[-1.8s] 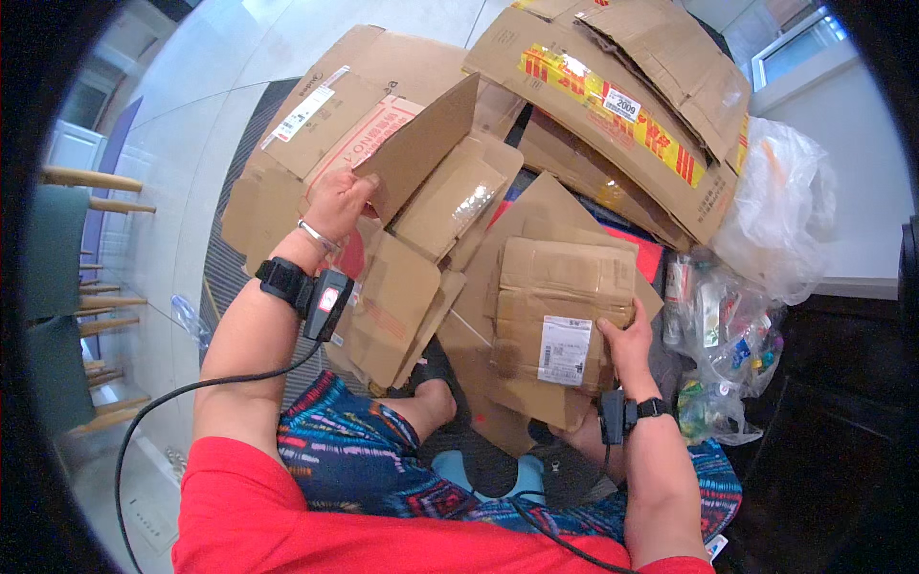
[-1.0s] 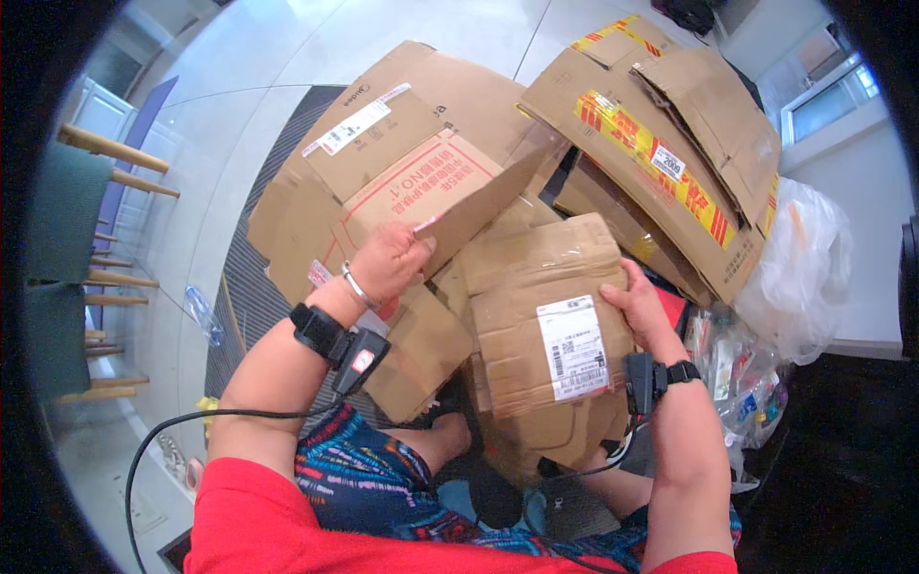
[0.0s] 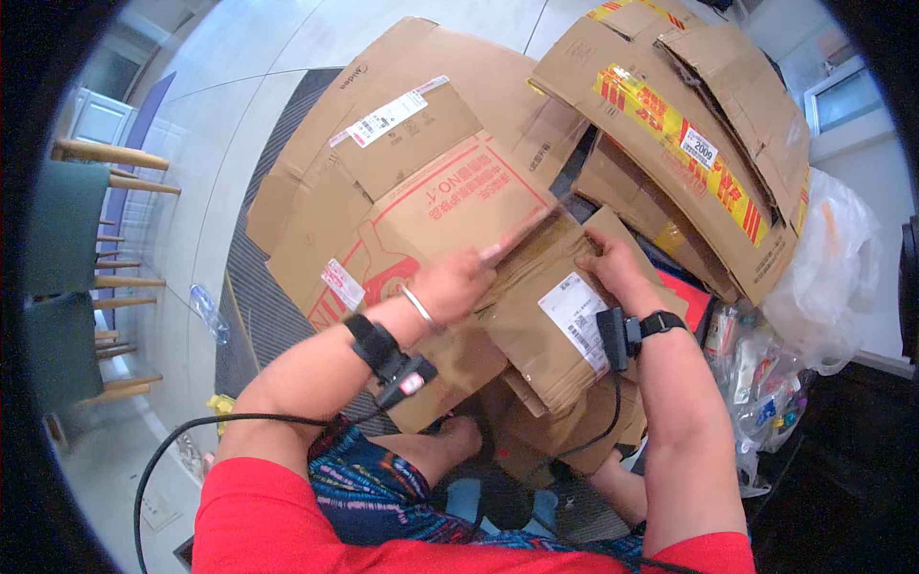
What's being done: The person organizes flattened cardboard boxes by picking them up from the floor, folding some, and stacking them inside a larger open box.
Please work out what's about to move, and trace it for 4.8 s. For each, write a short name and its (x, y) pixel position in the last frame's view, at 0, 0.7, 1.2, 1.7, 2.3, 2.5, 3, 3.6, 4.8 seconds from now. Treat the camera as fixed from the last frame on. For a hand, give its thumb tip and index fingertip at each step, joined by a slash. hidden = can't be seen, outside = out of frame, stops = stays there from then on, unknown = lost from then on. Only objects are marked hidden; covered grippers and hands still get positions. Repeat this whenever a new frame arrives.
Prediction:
large cardboard box with red print: (424, 244) (435, 249) (441, 258) (442, 252) (439, 224) (421, 219) (428, 221) (471, 258) (467, 252)
small flattened box with white shipping label: (549, 323) (538, 337) (553, 334) (576, 316) (580, 305) (546, 287) (533, 296) hidden hidden
left hand: (488, 280)/(481, 260) (482, 289)/(494, 249) (353, 166)/(342, 161) (351, 185)/(355, 183) (501, 324)/(504, 222) (469, 257)/(461, 219) (467, 253)/(465, 228) (466, 252)/(462, 199) (380, 201)/(350, 187)
right hand: (579, 261)/(585, 232) (569, 256)/(577, 238) (568, 314)/(575, 299) (588, 279)/(590, 261) (593, 276)/(605, 252) (585, 287)/(597, 259) (574, 282)/(577, 272) (593, 261)/(585, 251) (552, 294)/(545, 289)

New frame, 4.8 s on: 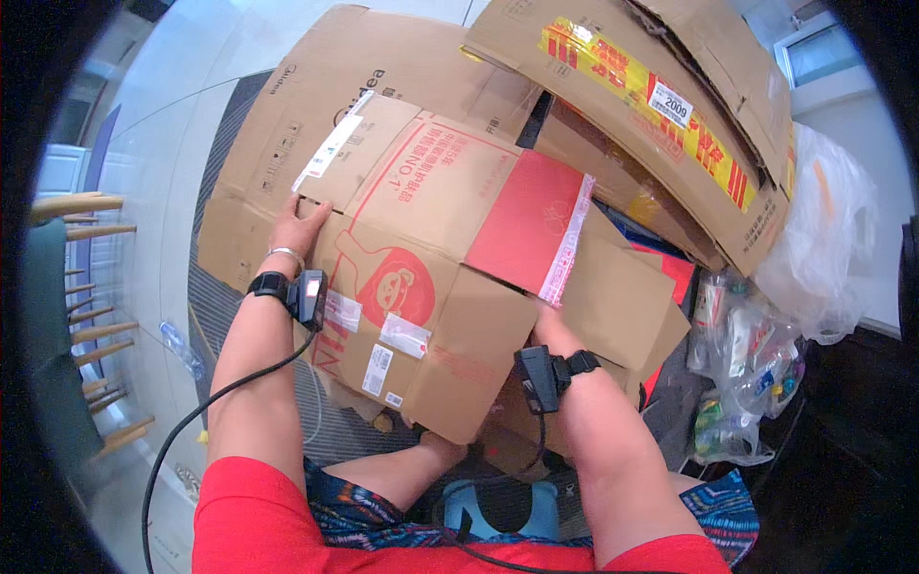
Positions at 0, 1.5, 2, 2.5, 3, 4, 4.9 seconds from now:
large cardboard box with red print: (424, 251) (405, 245) (383, 229) (393, 238) (401, 257) (401, 257) (416, 260)
plain flattened box with white inside: (610, 309) (574, 346) (593, 357) (660, 355) (661, 384) (624, 384) (628, 363)
left hand: (329, 206)/(298, 194) (442, 355)/(455, 300) (416, 321)/(419, 297) (455, 316)/(443, 288) (614, 385)/(623, 383) (573, 403)/(567, 370) (499, 364)/(481, 313)
right hand: (526, 282)/(518, 276) (596, 355)/(585, 350) (631, 363)/(630, 358) (687, 379)/(661, 365) (681, 376)/(656, 363) (669, 370)/(661, 362) (682, 381)/(662, 378)

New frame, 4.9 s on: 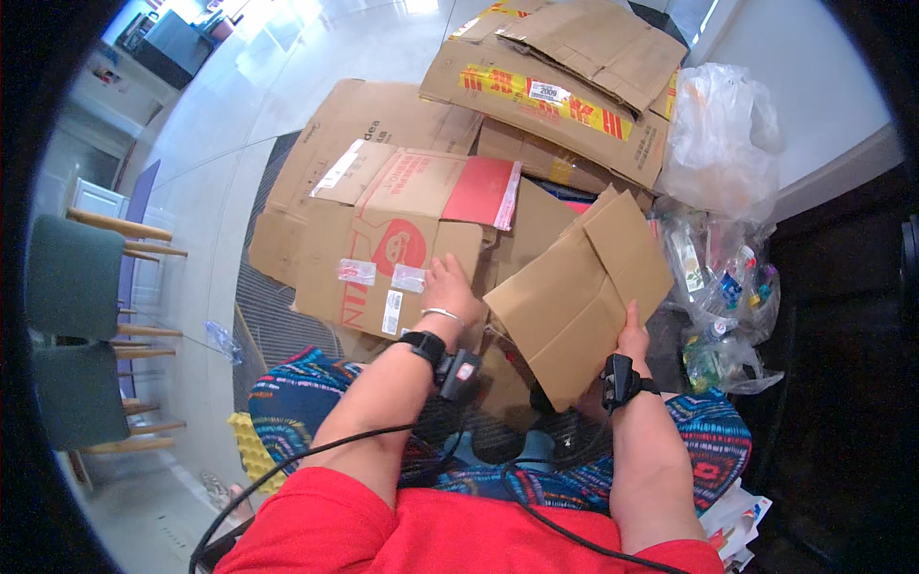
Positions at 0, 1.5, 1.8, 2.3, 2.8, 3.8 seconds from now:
large cardboard box with red print: (402, 230) (407, 249) (403, 255) (406, 253) (400, 254) (417, 254)
plain flattened box with white inside: (582, 294) (568, 270) (565, 268) (575, 305) (552, 288) (536, 283)
left hand: (462, 289)/(443, 250) (447, 290)/(450, 288) (442, 287)/(445, 282) (446, 291)/(449, 284) (440, 287)/(443, 284) (458, 298)/(461, 286)
right hand: (637, 302)/(624, 310) (618, 287)/(605, 289) (607, 287)/(582, 286) (613, 320)/(620, 329) (571, 313)/(566, 300) (596, 257)/(588, 267)

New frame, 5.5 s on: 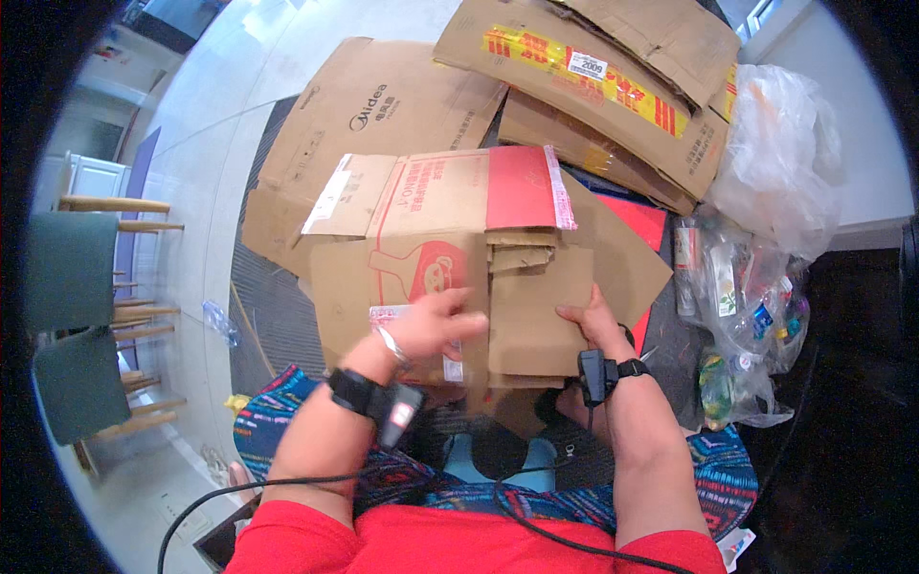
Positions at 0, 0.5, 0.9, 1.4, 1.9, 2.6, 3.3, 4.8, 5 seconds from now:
large cardboard box with red print: (431, 251) (438, 268) (450, 280) (462, 269) (477, 262) (472, 258) (293, 181) (641, 218) (643, 229)
plain flattened box with white inside: (534, 316) (587, 292) hidden hidden hidden hidden hidden hidden hidden
narrow cardboard piece: hidden hidden (286, 256) (286, 256) (286, 256) (286, 256) hidden (352, 256) (354, 247)
left hand: (461, 302)/(467, 297) (311, 244)/(328, 252) (338, 244)/(357, 250) (369, 243)/(382, 249) (384, 245)/(382, 247) (380, 240)/(373, 246) (190, 271)/(201, 206) (374, 293)/(369, 305) (373, 301)/(367, 308)
right hand: (558, 307)/(573, 278) (570, 303)/(572, 288) (605, 301)/(580, 304) (579, 260)/(587, 259) (581, 247)/(586, 249) (588, 251)/(564, 262) (601, 88)/(550, 99) (784, 282)/(744, 262) (774, 288)/(736, 270)

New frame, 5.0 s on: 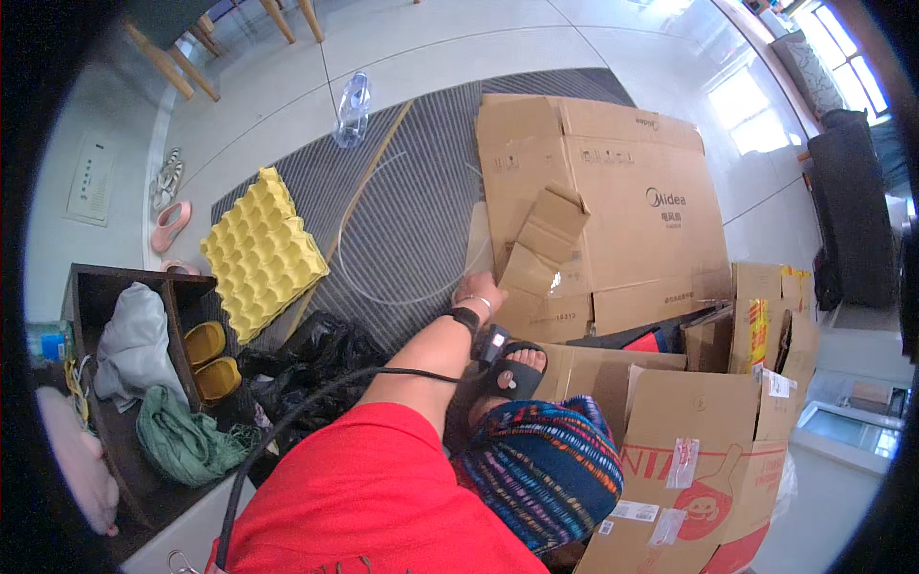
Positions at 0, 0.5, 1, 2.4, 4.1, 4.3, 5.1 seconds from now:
large cardboard box with red print: (696, 474) (695, 466) (709, 485) (603, 410) (629, 418) stops
clear plastic tube: (368, 296) (368, 296) (370, 297) (583, 324) (685, 548) (672, 565) (661, 558)
left hand: (505, 294)/(487, 286) (518, 292)/(507, 287) (514, 291)/(499, 290) (525, 123)/(508, 246) (652, 544)/(681, 525) outside/(671, 546) (640, 546)/(659, 532)
right hand: (716, 547)/(706, 526) (711, 555)/(701, 535) (710, 548)/(698, 528) (623, 494)/(619, 493) (668, 572)/(666, 566) (690, 570)/(689, 562) outside/(702, 554)

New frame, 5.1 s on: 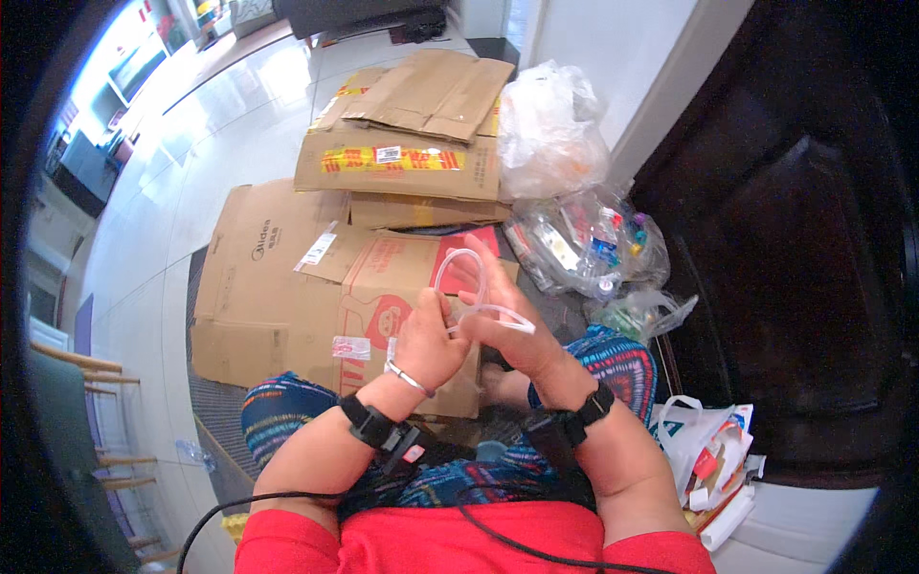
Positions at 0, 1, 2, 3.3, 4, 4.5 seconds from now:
clear plastic tube: (474, 301) (498, 304) (500, 298) (652, 246) (599, 227) (582, 230)
left hand: (466, 325)/(441, 306) (485, 340)/(477, 323) (486, 341)/(491, 313) (534, 317)/(519, 301) (548, 273)/(534, 280) (559, 261)/(544, 269)
right hand: (454, 328)/(472, 242) (516, 262)/(464, 245) (496, 256)/(480, 274) (644, 237)/(646, 240) (594, 222)/(597, 222) (572, 228)/(575, 226)

